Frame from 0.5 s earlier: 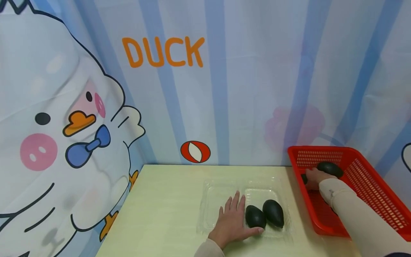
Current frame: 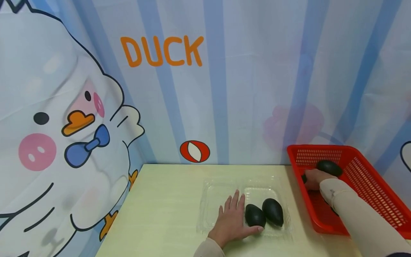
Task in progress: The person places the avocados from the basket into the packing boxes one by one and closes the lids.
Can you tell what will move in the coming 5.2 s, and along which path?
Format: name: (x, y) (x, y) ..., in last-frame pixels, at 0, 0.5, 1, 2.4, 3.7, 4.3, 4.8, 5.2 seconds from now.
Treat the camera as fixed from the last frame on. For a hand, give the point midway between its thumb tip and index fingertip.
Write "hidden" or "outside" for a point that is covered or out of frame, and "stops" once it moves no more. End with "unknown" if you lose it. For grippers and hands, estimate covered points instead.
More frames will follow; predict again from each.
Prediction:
dark green avocado: hidden (308, 179) (308, 176) (305, 173) (261, 185) (251, 185) (249, 186) (247, 188)

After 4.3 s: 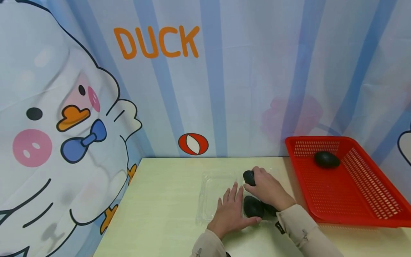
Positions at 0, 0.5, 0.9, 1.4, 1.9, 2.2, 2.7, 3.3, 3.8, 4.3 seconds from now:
dark green avocado: (250, 178) (247, 179) (246, 181) (247, 184) (248, 184) (249, 186) (254, 189) stops
dark green avocado: (327, 159) (327, 159) (327, 159) (327, 159) (327, 159) (327, 159) (327, 159) (327, 159) (323, 157) (320, 155)
right hand: (245, 174) (244, 176) (244, 177) (246, 181) (247, 180) (249, 177) (260, 170) (285, 156) (298, 150) (307, 150)

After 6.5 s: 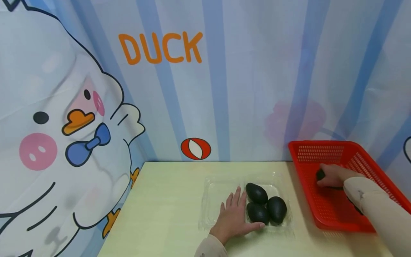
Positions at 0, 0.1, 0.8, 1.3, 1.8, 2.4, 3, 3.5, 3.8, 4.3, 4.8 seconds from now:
dark green avocado: hidden (321, 175) (315, 167) (300, 168) (280, 171) (266, 173) (262, 178) (266, 185) stops

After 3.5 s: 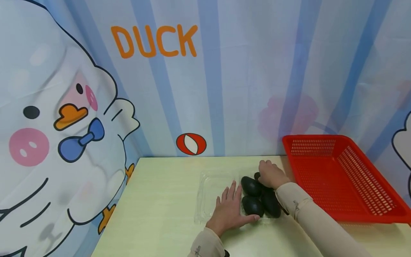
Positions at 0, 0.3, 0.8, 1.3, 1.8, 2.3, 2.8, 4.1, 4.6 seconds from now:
clear plastic clamshell box: (241, 196) (241, 196) (241, 196) (240, 194) (239, 194) (236, 190) (242, 189) (245, 189) (245, 195)
left hand: (246, 194) (246, 194) (246, 196) (238, 214) (225, 211) (210, 194) (214, 179) (219, 167) (215, 184)
right hand: (256, 170) (255, 164) (256, 167) (256, 167) (257, 170) (266, 183) (269, 201) (273, 198) (270, 201)

